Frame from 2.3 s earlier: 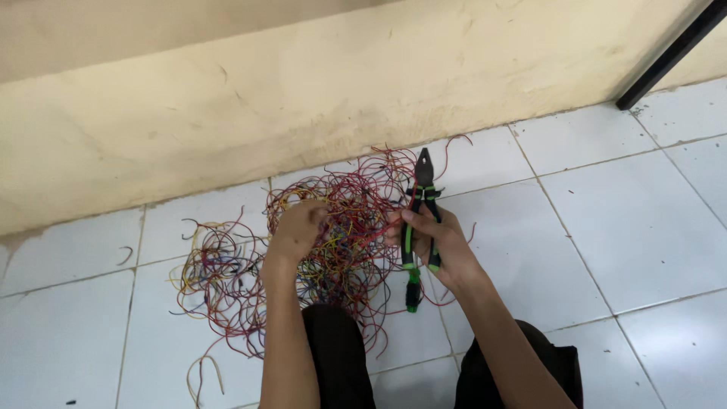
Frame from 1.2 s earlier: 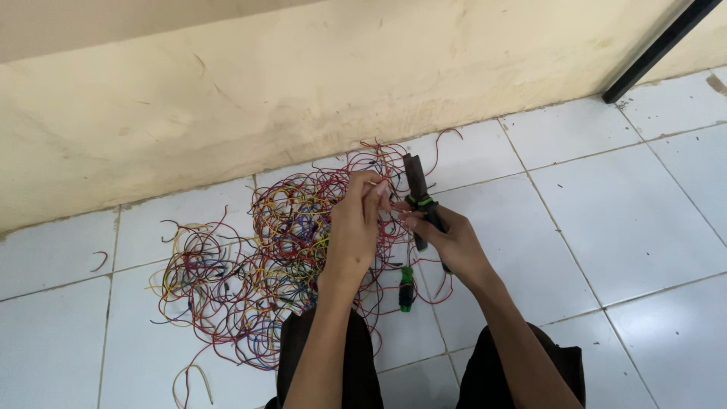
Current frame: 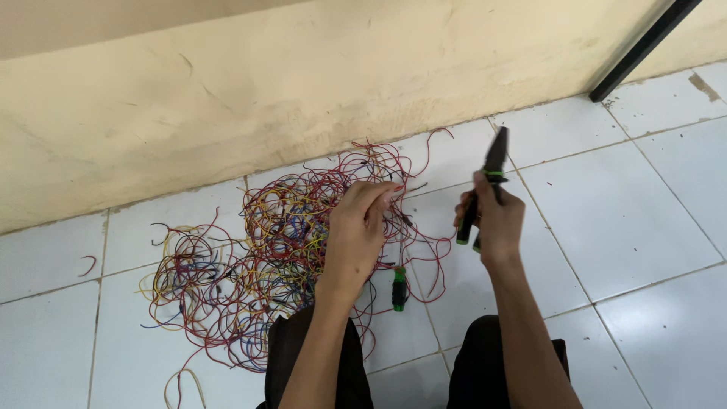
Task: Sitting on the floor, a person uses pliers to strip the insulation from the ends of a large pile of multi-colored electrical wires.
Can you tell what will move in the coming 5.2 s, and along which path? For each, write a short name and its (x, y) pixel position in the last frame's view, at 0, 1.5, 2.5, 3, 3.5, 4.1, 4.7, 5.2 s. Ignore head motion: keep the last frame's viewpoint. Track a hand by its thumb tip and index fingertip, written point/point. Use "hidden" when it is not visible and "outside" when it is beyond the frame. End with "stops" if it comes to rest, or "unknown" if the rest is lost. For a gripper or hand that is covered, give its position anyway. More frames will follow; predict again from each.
black and green pliers: (490, 180) (431, 206) (437, 210) (450, 200) (458, 200) (451, 194) (517, 180) (481, 192)
red wire: (395, 195) (396, 196) (398, 201) (429, 240) (499, 263) (443, 283) (447, 271) (430, 304)
left hand: (384, 195)/(397, 184) (409, 192)/(415, 183) (418, 195)/(426, 193) (433, 185)/(441, 201) (442, 188)/(450, 203) (429, 200)/(444, 206) (427, 199)/(440, 211) (427, 209)/(433, 224)
right hand: (473, 177)/(470, 207) (418, 214)/(432, 239) (422, 210)/(437, 220) (442, 206)/(451, 234) (446, 213)/(449, 227) (444, 167)/(437, 201) (498, 172)/(488, 183) (436, 204)/(438, 195)

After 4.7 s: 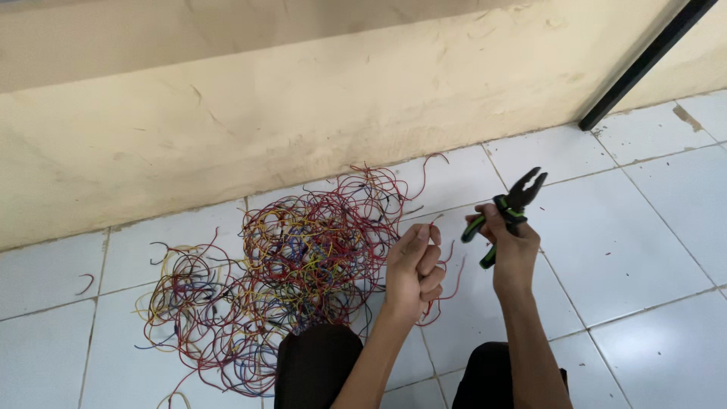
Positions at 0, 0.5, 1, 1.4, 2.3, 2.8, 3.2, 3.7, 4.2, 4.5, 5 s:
black and green pliers: (507, 211) (471, 224) (473, 226) (461, 231) (470, 222) (465, 227) (487, 210) (461, 213) (475, 206) (452, 202) (399, 207)
red wire: (443, 295) (426, 329) (443, 252) (438, 254) (442, 244) (443, 248) (433, 270) (433, 270) (433, 270) (433, 270) hidden
yellow wire: hidden hidden hidden hidden hidden hidden hidden hidden (261, 226) (252, 201) (312, 119)
left hand: (422, 227)/(434, 239) (421, 238)/(427, 252) (441, 252)/(439, 250) (437, 251)/(422, 249) (433, 248)/(429, 247) (438, 251)/(424, 256) (262, 227)/(249, 242) (223, 269)/(225, 269) (270, 244)/(266, 244) (251, 213)/(252, 214) (250, 139)/(261, 142)
right hand: (488, 203)/(479, 213) (429, 234)/(431, 225) (441, 239)/(441, 236) (430, 247)/(432, 242) (443, 242)/(444, 233) (438, 243)/(445, 238) (470, 212)/(461, 221) (446, 216)/(441, 224) (461, 210)/(457, 219) (438, 205)/(437, 213) (375, 214)/(378, 214)

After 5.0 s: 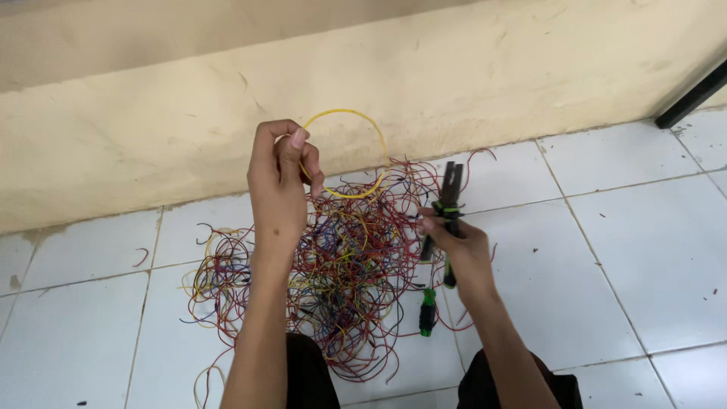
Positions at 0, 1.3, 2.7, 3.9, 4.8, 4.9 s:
black and green pliers: (445, 211) (440, 231) (512, 215) (570, 242) (530, 215) (524, 201)
yellow wire: (358, 114) (388, 152) (459, 177) (503, 237) (492, 246) (492, 246)
left hand: (291, 133)/(302, 137) (380, 252)/(391, 224) (370, 234)/(369, 223) (433, 220)/(441, 215) (442, 167)/(443, 172) (429, 159)/(437, 163)
right hand: (419, 218)/(421, 218) (410, 237)/(413, 243) (493, 220)/(485, 226) (547, 252)/(554, 258) (510, 224)/(513, 226) (502, 211)/(506, 212)

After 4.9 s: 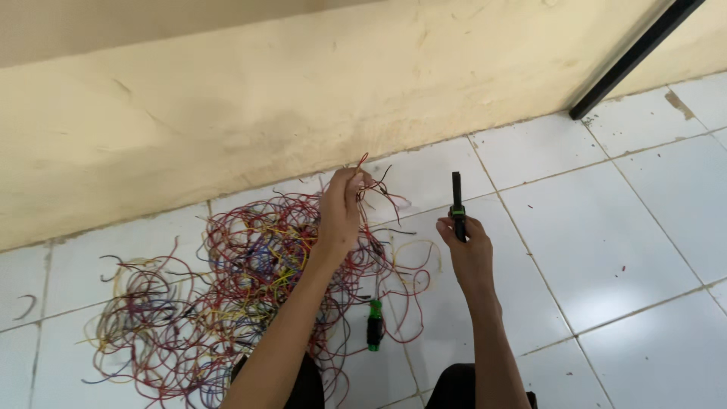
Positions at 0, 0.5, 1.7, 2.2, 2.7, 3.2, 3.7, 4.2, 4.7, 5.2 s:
black and green pliers: (458, 212) (395, 233) (343, 257) (357, 255) (381, 252) (354, 253) (356, 254) (364, 256) (379, 267) (388, 241)
yellow wire: (363, 187) (192, 293) (296, 267) (305, 266) (300, 249) (318, 261) (315, 264) (324, 273) (335, 276) (357, 368)
left hand: (357, 177)/(367, 181) (154, 263)/(187, 241) (307, 268)/(320, 258) (316, 269)/(326, 261) (288, 263)/(298, 260) (326, 262)/(324, 256) (327, 265)/(330, 263) (336, 271)/(339, 266) (350, 273)/(352, 272) (367, 244)/(378, 262)
right hand: (438, 225)/(442, 224) (375, 246)/(374, 237) (322, 279)/(327, 273) (341, 261)/(358, 285) (349, 251)/(353, 272) (334, 263)/(346, 277) (334, 263)/(344, 274) (346, 261)/(358, 277) (357, 261)/(365, 273) (377, 249)/(373, 274)

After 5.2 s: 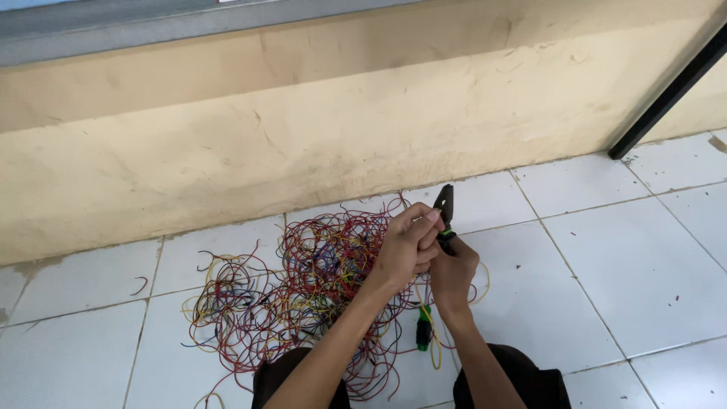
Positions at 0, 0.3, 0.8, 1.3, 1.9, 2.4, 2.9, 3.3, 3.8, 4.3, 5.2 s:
black and green pliers: (444, 229) (458, 229) (472, 228) (525, 223) (457, 212) (449, 216) (452, 223) (448, 226) (429, 223) (430, 223) (445, 226)
yellow wire: (425, 307) (448, 306) (452, 307) (460, 292) (378, 219) (378, 210) (436, 251) (426, 267) (410, 217) (414, 217) (421, 242)
left hand: (435, 210)/(443, 225) (456, 208)/(464, 225) (468, 216)/(474, 233) (424, 209)/(438, 223) (292, 190)/(304, 193) (299, 188)/(313, 184) (394, 210)/(392, 175) (430, 238)/(430, 237) (408, 198)/(414, 205) (417, 205)/(422, 208) (426, 219)/(434, 217)
right hand: (434, 236)/(431, 257) (443, 239)/(441, 245) (460, 235)/(455, 238) (517, 214)/(508, 239) (423, 239)/(443, 240) (427, 235)/(445, 239) (443, 228)/(447, 233) (440, 244)/(439, 244) (414, 248)/(419, 243) (417, 236)/(421, 243) (435, 232)/(447, 232)

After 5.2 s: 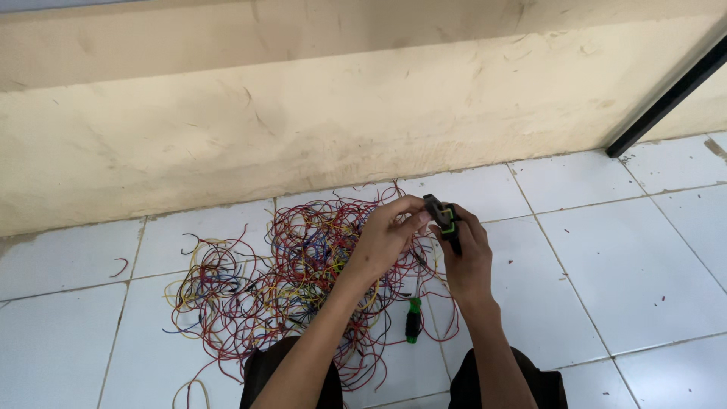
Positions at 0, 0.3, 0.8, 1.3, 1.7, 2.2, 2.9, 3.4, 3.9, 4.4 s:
black and green pliers: (446, 223) (450, 225) (454, 225) (452, 233) (477, 218) (383, 301) (383, 317) stops
yellow wire: (420, 239) (420, 242) (417, 304) (434, 310) (432, 269) (399, 212) (373, 251) (411, 269) (385, 171) (445, 153)
left hand: (427, 215)/(435, 213) (430, 218)/(438, 214) (439, 208)/(443, 228) (449, 215)/(438, 240) (418, 198)/(413, 227) (399, 202)/(420, 212) (381, 187)/(403, 205) (441, 217)/(451, 243) (453, 233)/(457, 229) (467, 232)/(457, 226)
right hand: (434, 227)/(446, 228) (442, 227)/(452, 232) (442, 235)/(443, 251) (439, 237)/(442, 254) (462, 218)/(455, 228) (382, 309)/(381, 296) (429, 192)/(429, 172) (465, 227)/(460, 221) (472, 227)/(472, 230) (479, 222)/(478, 221)

